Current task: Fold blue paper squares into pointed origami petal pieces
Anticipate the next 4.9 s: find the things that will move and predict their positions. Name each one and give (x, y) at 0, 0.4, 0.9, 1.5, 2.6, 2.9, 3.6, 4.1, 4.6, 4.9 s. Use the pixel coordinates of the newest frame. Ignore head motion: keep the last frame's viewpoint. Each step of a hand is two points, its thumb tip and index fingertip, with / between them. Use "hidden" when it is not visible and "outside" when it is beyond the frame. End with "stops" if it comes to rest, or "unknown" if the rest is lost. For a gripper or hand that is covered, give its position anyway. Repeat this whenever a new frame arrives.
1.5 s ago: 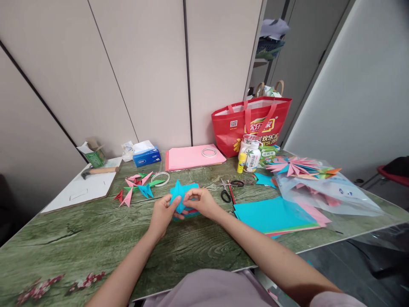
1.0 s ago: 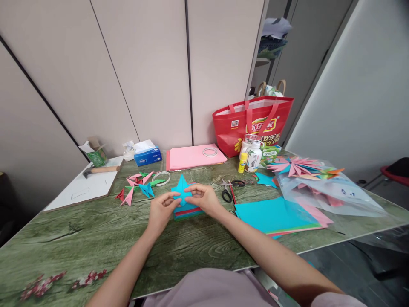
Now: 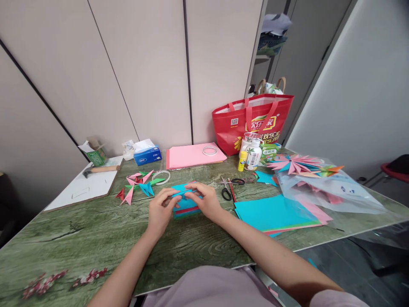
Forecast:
blue folded origami petal: (181, 192) (183, 198) (182, 196) (182, 198) (185, 206) (185, 204) (185, 195) stops
left hand: (180, 197)/(181, 194) (180, 197)/(181, 197) (182, 198)/(181, 195) (183, 198)/(183, 197) (184, 199)/(183, 203) (183, 197)/(182, 200) (185, 199)/(179, 184) (183, 199)/(182, 193) stops
right hand: (186, 195)/(184, 190) (186, 195)/(185, 197) (185, 197)/(185, 195) (185, 199)/(186, 195) (185, 200)/(186, 198) (183, 208)/(184, 197) (188, 195)/(190, 187) (189, 191)/(189, 188) stops

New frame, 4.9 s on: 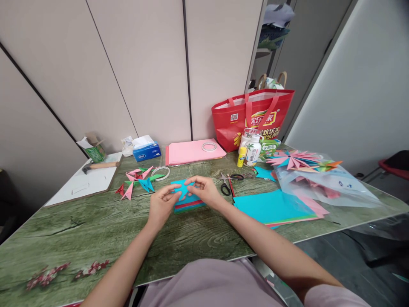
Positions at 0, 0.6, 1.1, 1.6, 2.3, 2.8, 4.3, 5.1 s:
right hand: (188, 189)/(186, 186) (186, 191)/(187, 188) (186, 190)/(189, 189) (187, 189)/(191, 188) (188, 191)/(186, 188) (186, 199)/(182, 195) (185, 195)/(189, 184) (185, 199)/(187, 189)

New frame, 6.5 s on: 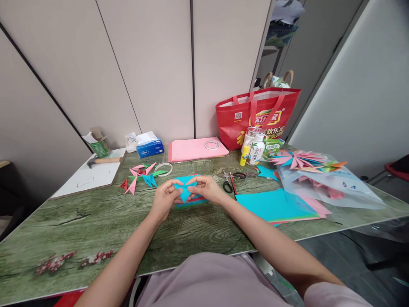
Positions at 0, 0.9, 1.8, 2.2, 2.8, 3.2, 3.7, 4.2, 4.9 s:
blue folded origami petal: (185, 192) (187, 197) (193, 201) (193, 202) (192, 198) (194, 194) (191, 194) (191, 193) (185, 184)
left hand: (185, 190)/(182, 185) (187, 194)/(184, 190) (193, 198)/(188, 186) (193, 199)/(189, 186) (192, 194)/(188, 191) (191, 194)/(187, 203) (188, 193)/(184, 203) (190, 193)/(185, 205) (185, 188)/(185, 192)
right hand: (188, 190)/(188, 186) (188, 192)/(188, 192) (189, 193)/(190, 196) (187, 195)/(189, 198) (188, 187)/(192, 193) (189, 185)/(191, 189) (190, 191)/(189, 189) (189, 192)/(190, 189) (192, 182)/(187, 183)

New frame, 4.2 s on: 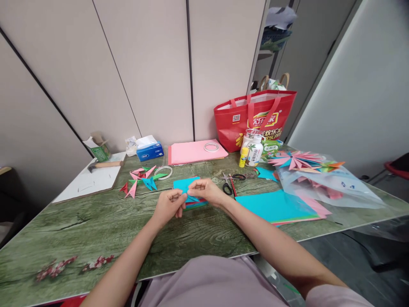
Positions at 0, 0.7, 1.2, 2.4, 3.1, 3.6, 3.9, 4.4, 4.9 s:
blue folded origami petal: (191, 196) (185, 187) (184, 188) (188, 186) (185, 187) (185, 189) stops
left hand: (189, 196)/(185, 208) (185, 191)/(185, 195) (181, 190)/(182, 183) (188, 195)/(187, 191) (186, 192)/(182, 187) (183, 191)/(181, 188) (183, 190)/(180, 190) (187, 197)/(188, 187) (189, 196)/(190, 185)
right hand: (189, 194)/(190, 191) (191, 185)/(186, 186) (190, 193)/(189, 185) (189, 189)/(188, 183) (187, 190)/(186, 188) (188, 190)/(186, 187) (188, 191)/(186, 188) (187, 194)/(186, 193) (188, 193)/(187, 186)

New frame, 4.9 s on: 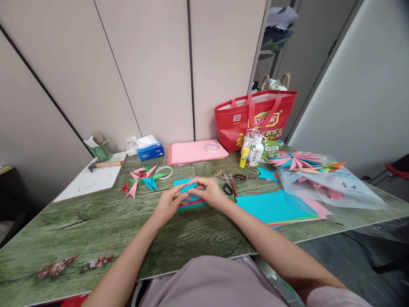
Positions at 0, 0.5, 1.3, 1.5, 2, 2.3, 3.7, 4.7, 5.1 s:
blue folded origami petal: (188, 189) (187, 190) (188, 193) (189, 193) (188, 191) (187, 193) (147, 182) stops
blue paper square: (190, 191) (190, 191) (190, 191) (190, 191) (190, 191) (190, 191) (191, 175) (176, 186) (186, 182)
left hand: (190, 195)/(191, 185) (191, 194)/(194, 190) (193, 198)/(194, 202) (192, 197)/(195, 199) (190, 193)/(192, 198) (189, 192)/(189, 195) (172, 181)/(170, 180) (175, 184)/(172, 183) (173, 180)/(184, 179)
right hand: (189, 193)/(187, 186) (190, 190)/(190, 187) (189, 194)/(190, 196) (189, 195)/(189, 193) (192, 191)/(195, 191) (194, 182)/(195, 186) (205, 173)/(200, 174) (192, 196)/(187, 185) (193, 185)/(196, 184)

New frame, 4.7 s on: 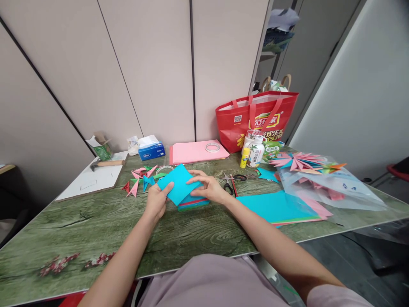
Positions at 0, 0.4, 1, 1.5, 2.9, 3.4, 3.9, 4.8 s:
blue paper square: (178, 184) (188, 180) (186, 184) (186, 186) stops
left hand: (176, 183)/(174, 183) (174, 180)/(185, 179) (184, 186)/(181, 183) (182, 187)/(179, 181) (183, 188)/(181, 185) stops
right hand: (193, 195)/(189, 185) (194, 185)/(197, 183) (192, 187)/(193, 174) (191, 188)/(192, 180) (190, 189)/(189, 183) stops

